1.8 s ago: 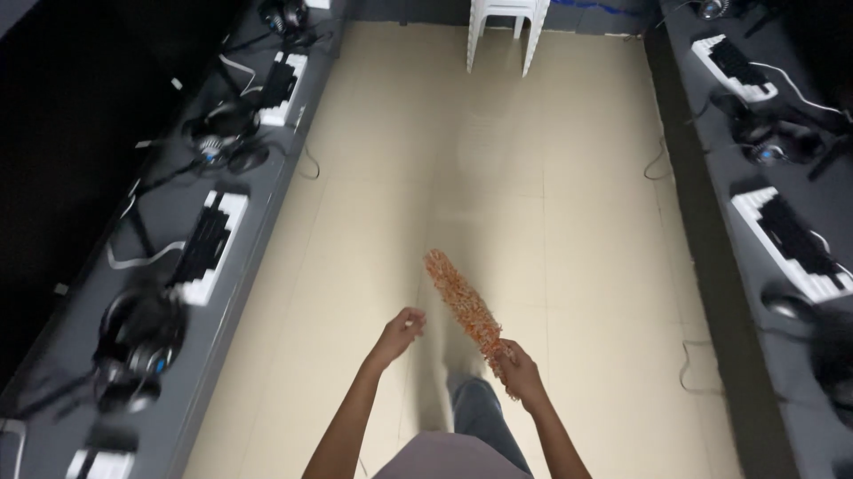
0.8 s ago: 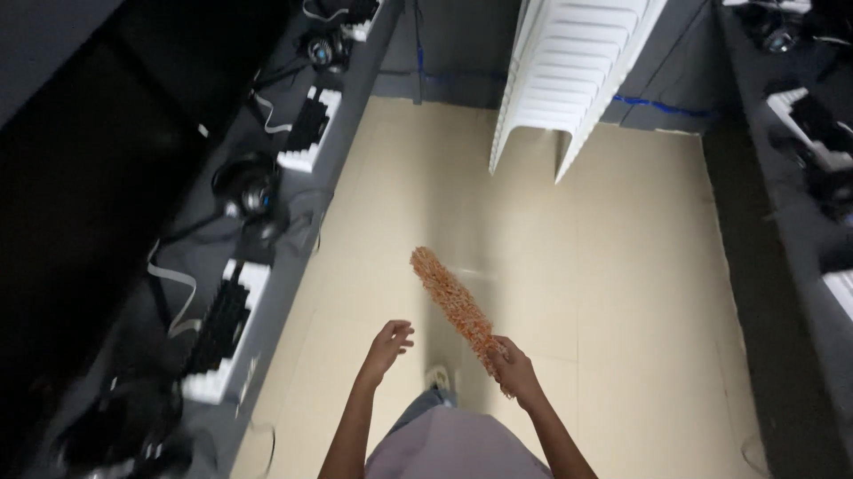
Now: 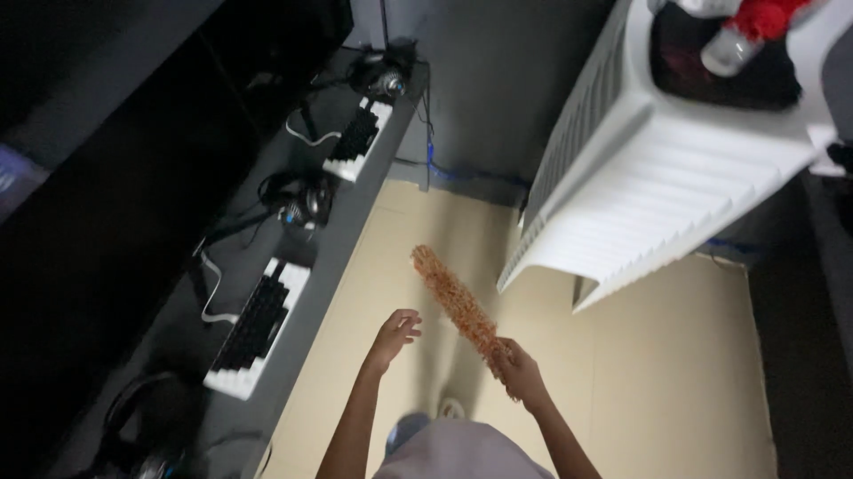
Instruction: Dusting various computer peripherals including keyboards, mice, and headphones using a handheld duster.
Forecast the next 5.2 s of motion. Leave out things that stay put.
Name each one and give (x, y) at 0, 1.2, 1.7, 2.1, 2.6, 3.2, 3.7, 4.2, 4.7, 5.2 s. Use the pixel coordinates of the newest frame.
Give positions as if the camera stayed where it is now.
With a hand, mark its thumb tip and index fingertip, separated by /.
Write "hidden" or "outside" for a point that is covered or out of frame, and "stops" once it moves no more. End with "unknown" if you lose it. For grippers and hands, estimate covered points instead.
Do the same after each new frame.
orange fluffy duster: (457, 303) (422, 201) (407, 182) (374, 214) (350, 188) (345, 186) (328, 173) (324, 142) (278, 164) (327, 151)
black headset with microphone: (384, 72) (384, 72) (329, 87) (292, 144) (287, 204) (248, 256) (252, 277) stops
left hand: (412, 319)/(417, 315) (385, 184)/(365, 173) (375, 177)/(345, 165) (338, 223)/(312, 209) (316, 235)/(295, 226) (277, 239)/(253, 225) (342, 207)/(317, 192) (343, 226)/(314, 197) (354, 225)/(325, 197) (350, 222)/(314, 198)
right hand: (497, 352)/(494, 341) (458, 244)/(456, 238) (439, 240)/(438, 230) (433, 256)/(428, 245) (411, 230)/(408, 217) (399, 225)/(395, 212) (367, 201)/(360, 190) (333, 172)/(329, 164) (310, 172)/(295, 161) (353, 182)/(350, 172)

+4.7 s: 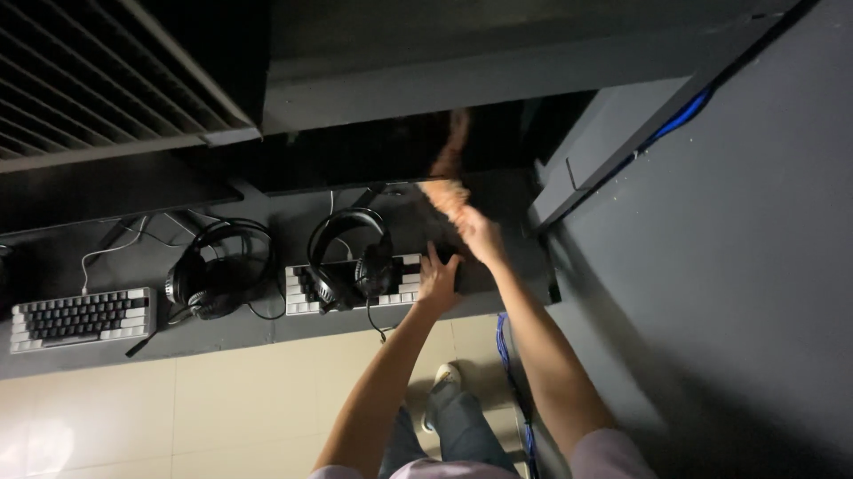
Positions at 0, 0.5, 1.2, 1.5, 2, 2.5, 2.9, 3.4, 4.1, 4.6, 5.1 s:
orange fluffy duster: (449, 200) (495, 218) (461, 286) (464, 289) (485, 278) (477, 292) (466, 271) (468, 268) (476, 266) (464, 243) (519, 288)
black headset with microphone: (350, 257) (350, 257) (350, 257) (350, 257) (373, 262) (447, 241) (524, 252) (574, 287) (687, 358) stops
black computer mouse: (448, 261) (447, 279) (530, 283) (518, 275) (543, 290) (543, 290) hidden hidden hidden hidden hidden
left hand: (462, 299)/(460, 258) (460, 301)/(451, 260) (539, 310)/(541, 266) (532, 306)/(529, 259) (442, 291)/(425, 262) (465, 293)/(464, 255) (549, 267)/(549, 252) (579, 300)/(584, 284) (502, 318)/(498, 320) (500, 301)/(493, 297) (461, 301)/(472, 302)
right hand: (467, 225)/(464, 207) (493, 259)/(498, 248) (501, 366)/(503, 351) (503, 370)/(508, 351) (510, 353)/(514, 337) (501, 351)/(501, 336) (494, 354)/(493, 346) (513, 346)/(518, 343) (512, 353)/(514, 331) (572, 353)/(581, 342) (514, 366)/(524, 347)

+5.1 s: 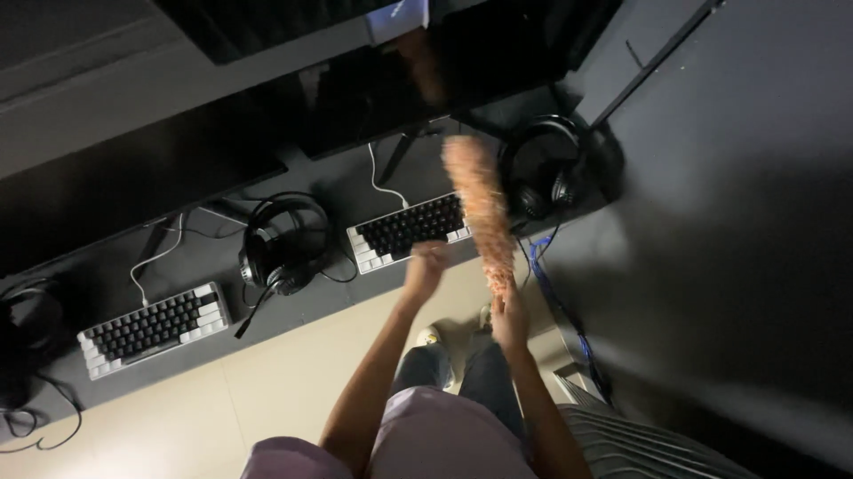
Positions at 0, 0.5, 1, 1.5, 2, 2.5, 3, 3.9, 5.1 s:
orange fluffy duster: (482, 220) (454, 238) (522, 229) (451, 239) (395, 202) (430, 175) (368, 190) (375, 294) (410, 191)
black and white keyboard: (412, 230) (412, 230) (425, 220) (379, 201) (314, 189) (311, 186) (340, 176) (433, 190) (417, 179)
black headset with microphone: (285, 242) (285, 242) (285, 242) (285, 242) (285, 242) (285, 242) (285, 242) (285, 242) (203, 222)
left hand: (430, 245)/(441, 244) (409, 253)/(392, 225) (422, 274)/(391, 221) (399, 292)/(356, 252) (407, 298)/(367, 253) (410, 292)/(365, 250) (413, 281)/(369, 237) (438, 236)/(401, 195) (319, 291)/(298, 267)
right hand: (491, 296)/(498, 275) (466, 325)/(475, 307) (518, 319)/(529, 303) (472, 305)/(468, 296) (448, 269)/(449, 268) (432, 239)/(432, 222) (434, 246)/(436, 230) (434, 345)/(428, 330) (409, 231)/(409, 218)

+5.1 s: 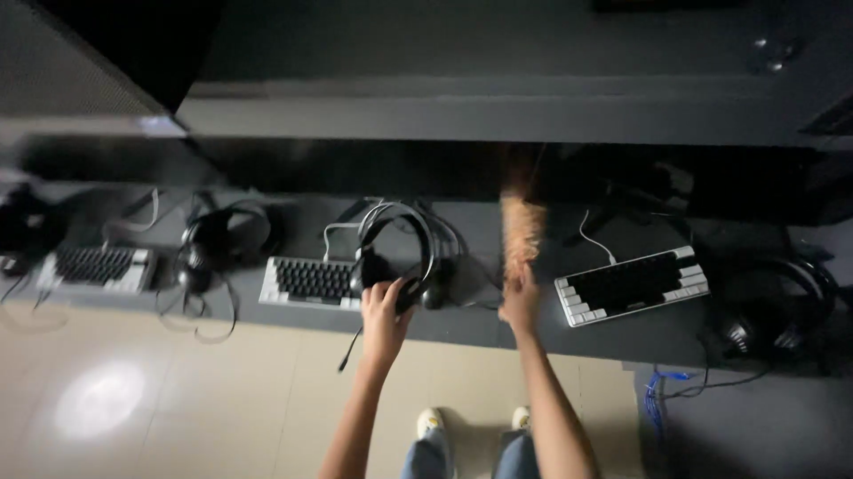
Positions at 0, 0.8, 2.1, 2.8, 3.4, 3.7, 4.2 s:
orange fluffy duster: (521, 239) (522, 229) (429, 271) (468, 278) stops
black headset with microphone: (396, 253) (422, 248) (483, 217) stops
black computer mouse: (437, 283) (437, 283) (437, 283) (397, 260) (414, 250) stops
left hand: (410, 310)/(402, 280) (428, 307)/(432, 276) (482, 285)/(484, 273) (412, 286)/(397, 246) (425, 251)/(421, 239) (423, 262)/(421, 238) (423, 261)/(423, 235)
right hand: (504, 278)/(508, 265) (506, 258)/(510, 246) (442, 358)/(444, 344) (464, 354)/(475, 339) (462, 351)/(475, 336) (464, 352)/(477, 338) (472, 354)/(484, 338)

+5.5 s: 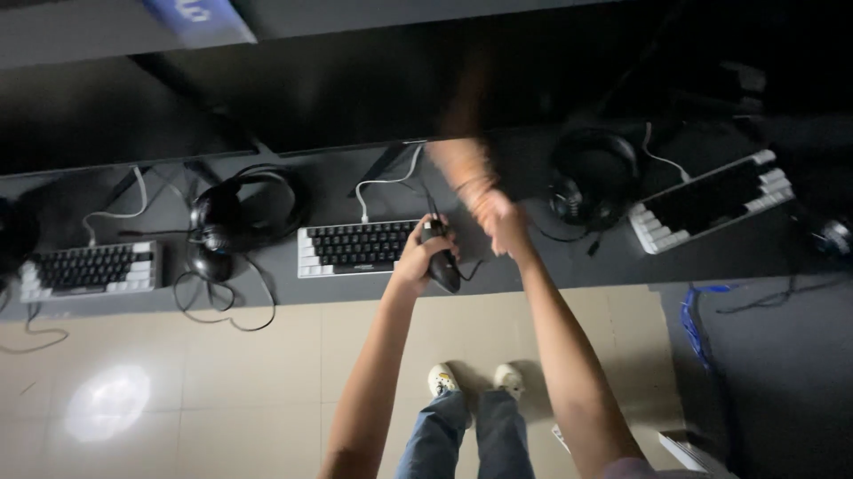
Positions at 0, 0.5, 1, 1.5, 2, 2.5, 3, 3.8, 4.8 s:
orange fluffy duster: (469, 180) (455, 260) (454, 281) (463, 333) (469, 348) (482, 299) (443, 268) (547, 239) (460, 180)
black computer mouse: (441, 259) (496, 214) (482, 197) (626, 223) stops
black and white keyboard: (363, 247) (363, 247) (363, 247) (363, 247) (363, 247) (363, 247) (363, 247) (470, 277) (474, 249)
left hand: (449, 248)/(444, 223) (505, 199)/(476, 187) (485, 205)/(462, 181) (450, 324)/(442, 308) (511, 331)/(524, 320) (482, 298)/(487, 288) (389, 269)/(363, 238) (434, 322)/(408, 258) (446, 309)/(412, 248)
right hand: (498, 203)/(499, 192) (482, 338)/(484, 321) (497, 358)/(495, 328) (527, 375)/(509, 352) (549, 391)/(533, 372) (529, 378)/(525, 357) (458, 368)/(463, 351) (528, 323)/(532, 312) (473, 206)/(468, 203)

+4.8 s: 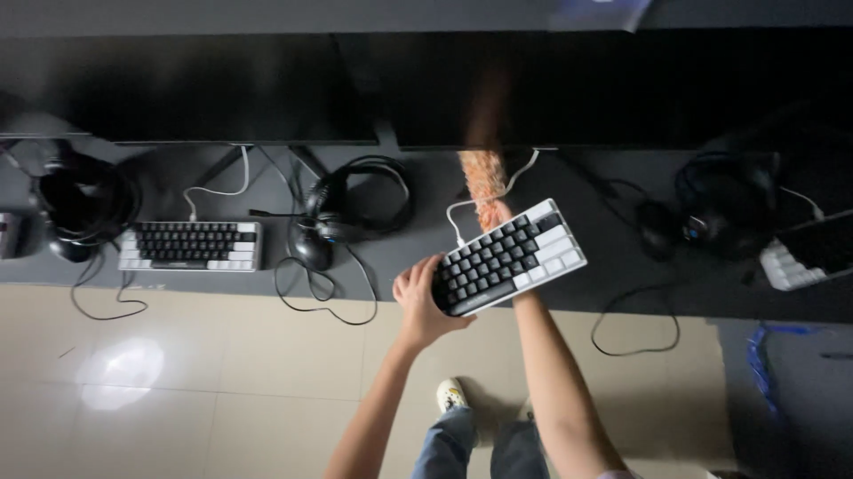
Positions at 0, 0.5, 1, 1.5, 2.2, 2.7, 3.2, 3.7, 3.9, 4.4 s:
orange fluffy duster: (485, 186) (497, 188) (438, 324) (395, 416) (601, 321) (506, 324) (530, 275) (466, 217) (488, 202) (447, 182)
black and white keyboard: (504, 261) (504, 258) (510, 269) (504, 283) (640, 302) stops
black headset with microphone: (360, 198) (360, 198) (360, 198) (360, 198) (360, 198) (360, 198) (399, 254) (396, 224) (378, 217) (374, 208)
left hand: (468, 318)/(437, 255) (469, 317)/(438, 255) (476, 320)/(452, 255) (476, 325)/(461, 262) (449, 350)/(432, 320) (428, 364)/(414, 344) (394, 290)/(365, 253) (405, 276)/(381, 248) (402, 278)/(374, 260) (388, 283)/(366, 264)
right hand: (497, 213)/(492, 209) (511, 216)/(513, 201) (488, 384)/(483, 371) (457, 460)/(445, 441) (583, 415)/(590, 391) (549, 406)/(549, 380) (513, 343)/(518, 325) (485, 243)/(490, 228) (473, 221)/(478, 214) (451, 197)/(456, 188)

